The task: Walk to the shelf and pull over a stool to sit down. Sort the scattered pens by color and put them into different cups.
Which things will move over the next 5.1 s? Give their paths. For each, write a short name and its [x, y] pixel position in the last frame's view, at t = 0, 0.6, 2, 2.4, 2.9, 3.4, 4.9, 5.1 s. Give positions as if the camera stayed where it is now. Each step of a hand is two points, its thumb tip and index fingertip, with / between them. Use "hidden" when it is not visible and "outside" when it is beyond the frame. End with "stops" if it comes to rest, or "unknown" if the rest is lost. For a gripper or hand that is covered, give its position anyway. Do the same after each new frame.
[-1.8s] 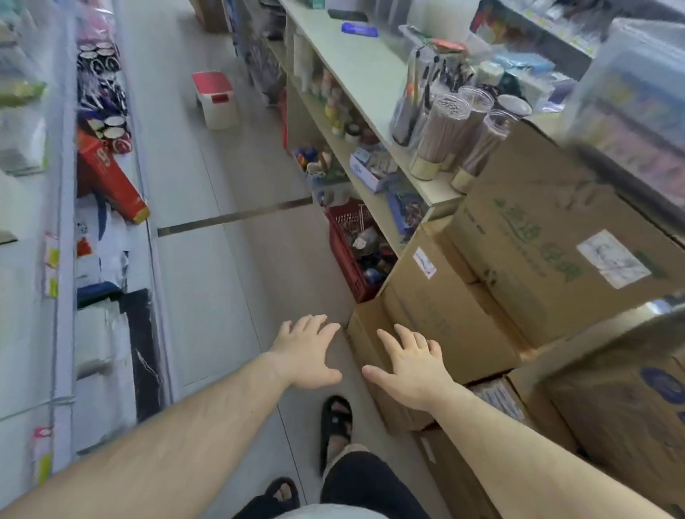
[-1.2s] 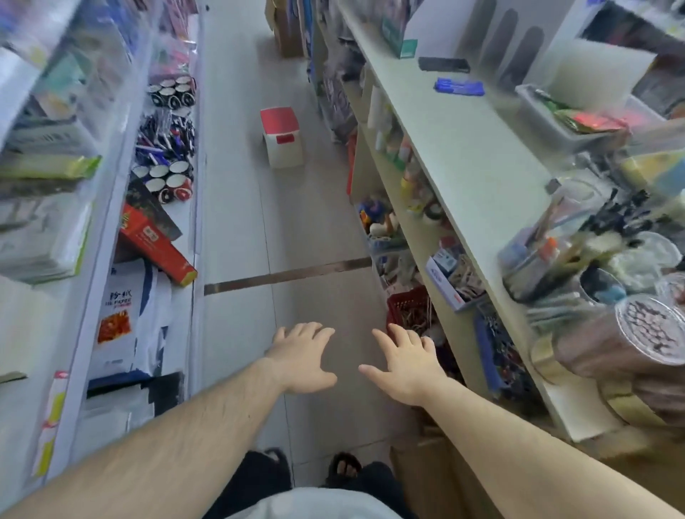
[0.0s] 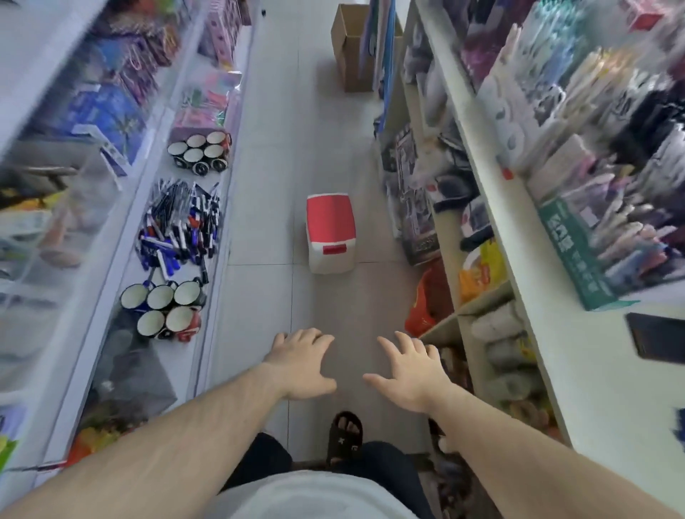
left hand: [338, 381]/[332, 330] [278, 189]/[276, 175] [238, 153]/[213, 158] [214, 169]/[191, 174] [209, 206]/[193, 211] [216, 210]/[195, 211] [209, 223]/[179, 215] [213, 224]/[177, 218]
right hand: [365, 369]/[380, 332] [297, 178]/[308, 166] [243, 139]/[229, 135] [215, 154]/[200, 152] [210, 196]/[194, 195] [212, 204]/[193, 201] [211, 217]/[171, 215] [204, 212]/[168, 208]

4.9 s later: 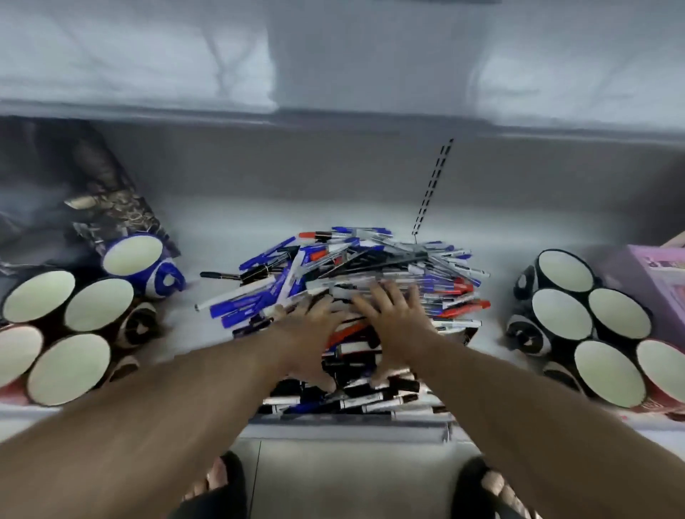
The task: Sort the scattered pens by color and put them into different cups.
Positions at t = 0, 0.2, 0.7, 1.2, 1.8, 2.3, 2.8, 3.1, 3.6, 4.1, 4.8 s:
bunch of blue, black and red pens: hidden hidden hidden hidden [302, 263] [350, 355] [340, 367] [385, 354] [504, 402] [555, 381] [552, 408]
thick red marker: hidden hidden hidden hidden [354, 289] [388, 327] [450, 456] [488, 436] outside outside outside
white marker with black cap: hidden hidden hidden hidden hidden hidden [291, 343] [375, 336] [559, 373] [603, 348] [609, 379]
thick blue marker: hidden hidden hidden hidden hidden hidden hidden hidden [543, 447] [592, 421] [583, 451]
left hand: [333, 388]/[350, 304] [347, 393]/[353, 300] [331, 376]/[350, 300] [325, 338]/[339, 309] [314, 275]/[306, 263] [370, 339]/[372, 323] [338, 323]/[334, 325] [401, 311]/[405, 314] [532, 373]/[564, 380] [577, 358]/[595, 361] [585, 388]/[588, 377]
right hand: [370, 384]/[354, 288] [385, 363]/[384, 277] [389, 382]/[387, 289] [389, 371]/[398, 289] [423, 367]/[414, 294] [419, 354]/[399, 300] [391, 380]/[392, 423] [423, 369]/[419, 391] [618, 293]/[587, 341] outside [666, 350]/[658, 352]

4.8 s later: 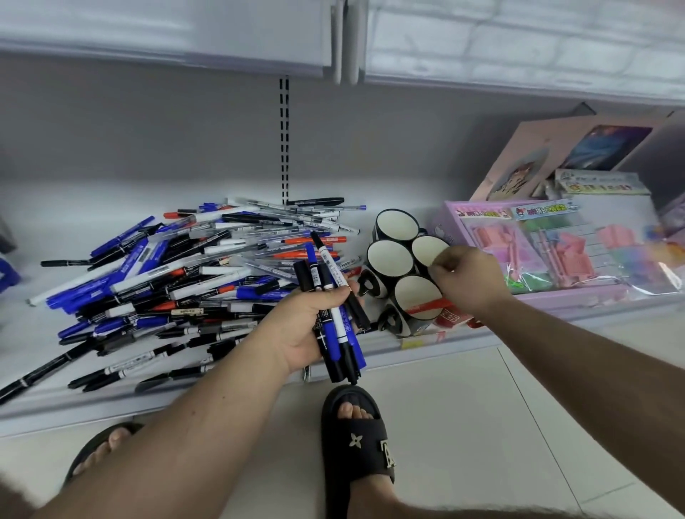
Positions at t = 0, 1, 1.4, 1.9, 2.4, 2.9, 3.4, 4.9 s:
bunch of blue, black and red pens: [333, 316] [319, 301] [295, 295] [294, 285] [316, 294] [298, 273] [288, 265] [369, 290]
white marker with black cap: [336, 275] [413, 251] [398, 266] stops
thick blue marker: [353, 342] [335, 302] [296, 286] [284, 260] [320, 246] [349, 232] [345, 234] [473, 284]
thick black marker: hidden [317, 314] [287, 304] [299, 311] [326, 316] [302, 285] [320, 291] [481, 309]
white marker with black cap: hidden hidden hidden hidden hidden [304, 252] [302, 253] [382, 285]
left hand: [352, 295]/[360, 289] [330, 269]/[339, 261] [303, 265]/[318, 249] [304, 242]/[315, 244] [329, 260]/[346, 263] [292, 249]/[290, 232] [286, 245]/[290, 229] [375, 270]/[375, 256]
right hand: [434, 267]/[430, 271] [437, 249]/[432, 239] [414, 231]/[412, 226] [317, 286]/[317, 299] [338, 281]/[341, 289] [366, 257]/[359, 280] [345, 296]/[361, 287] [482, 311]/[486, 313]

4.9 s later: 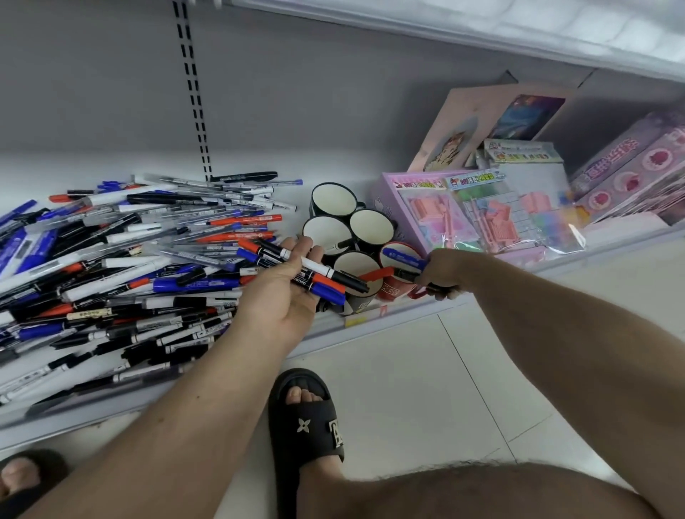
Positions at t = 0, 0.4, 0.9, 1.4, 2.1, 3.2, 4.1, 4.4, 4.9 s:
bunch of blue, black and red pens: [302, 273] [304, 279] [301, 278] [266, 265] [233, 269] [401, 216] [375, 224] stops
thick blue marker: [407, 259] [406, 262] [394, 272] stops
thick black marker: [420, 281] [411, 278] [407, 271] [422, 266] stops
white marker with black cap: [316, 266] [318, 274] [314, 274] [281, 258] [338, 247] [337, 236] stops
left hand: [307, 250]/[306, 235] [308, 260]/[313, 245] [299, 261]/[306, 239] [268, 248]/[273, 222] [240, 253]/[250, 229] [249, 262]/[259, 258] [223, 334]/[208, 295] [222, 347]/[200, 271] [197, 336]/[172, 266]
right hand: [420, 283]/[425, 285] [404, 274]/[414, 270] [409, 256]/[426, 262] [312, 265]/[311, 280] [340, 250]/[347, 244] [430, 208]/[420, 214] [261, 261]/[265, 273] [242, 287]/[248, 284] [240, 294]/[249, 301]

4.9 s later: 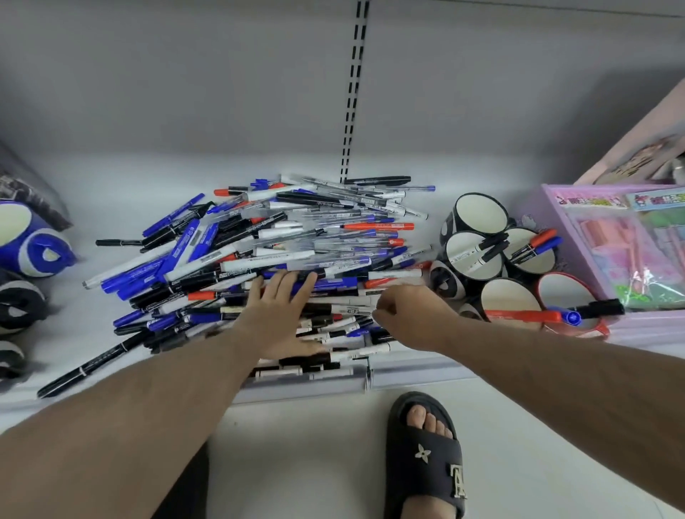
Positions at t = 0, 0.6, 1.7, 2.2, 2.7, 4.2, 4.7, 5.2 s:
bunch of black and white pens: hidden hidden [280, 247] [318, 312] [291, 285] [402, 304] [414, 318] [421, 307]
thick blue marker: hidden hidden [306, 161] [344, 221] [410, 254] [462, 320] [496, 327] [553, 294]
thick white pen: hidden hidden [295, 159] [328, 219] [398, 227] [431, 304] [436, 315] [444, 299]
left hand: [327, 343]/[310, 269] [323, 325]/[297, 268] [296, 232]/[295, 221] [347, 290]/[351, 281] [291, 249]/[305, 252] [429, 276]/[434, 292] [447, 299]/[448, 306] [447, 297]/[461, 291]
right hand: [375, 309]/[382, 316] [364, 308]/[372, 315] [275, 217]/[277, 221] [305, 215]/[307, 233] [378, 227]/[380, 234] [408, 310]/[425, 309] [449, 313]/[435, 314] [524, 276]/[537, 281]

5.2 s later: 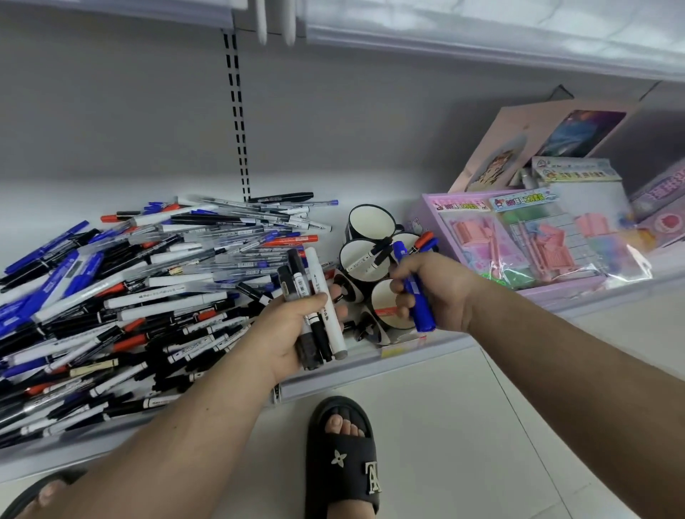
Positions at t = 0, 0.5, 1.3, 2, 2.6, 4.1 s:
bunch of black and white pens: [306, 312] [315, 307] [309, 307] [268, 274] [273, 290] [256, 300]
thick blue marker: [413, 287] [452, 266] [441, 283] [432, 297] [432, 297] hidden
thick white pen: [326, 303] [333, 296] [330, 294] [371, 199] [381, 233] [380, 235]
left hand: [329, 300]/[341, 294] [337, 293]/[346, 281] [330, 292]/[345, 283] [282, 253]/[294, 250] [290, 271]/[307, 258] [269, 268]/[278, 270]
right hand: [390, 274]/[398, 277] [468, 268]/[462, 260] [369, 266]/[378, 282] [410, 210]/[406, 210] [396, 234]/[396, 226] [388, 245]/[384, 241]

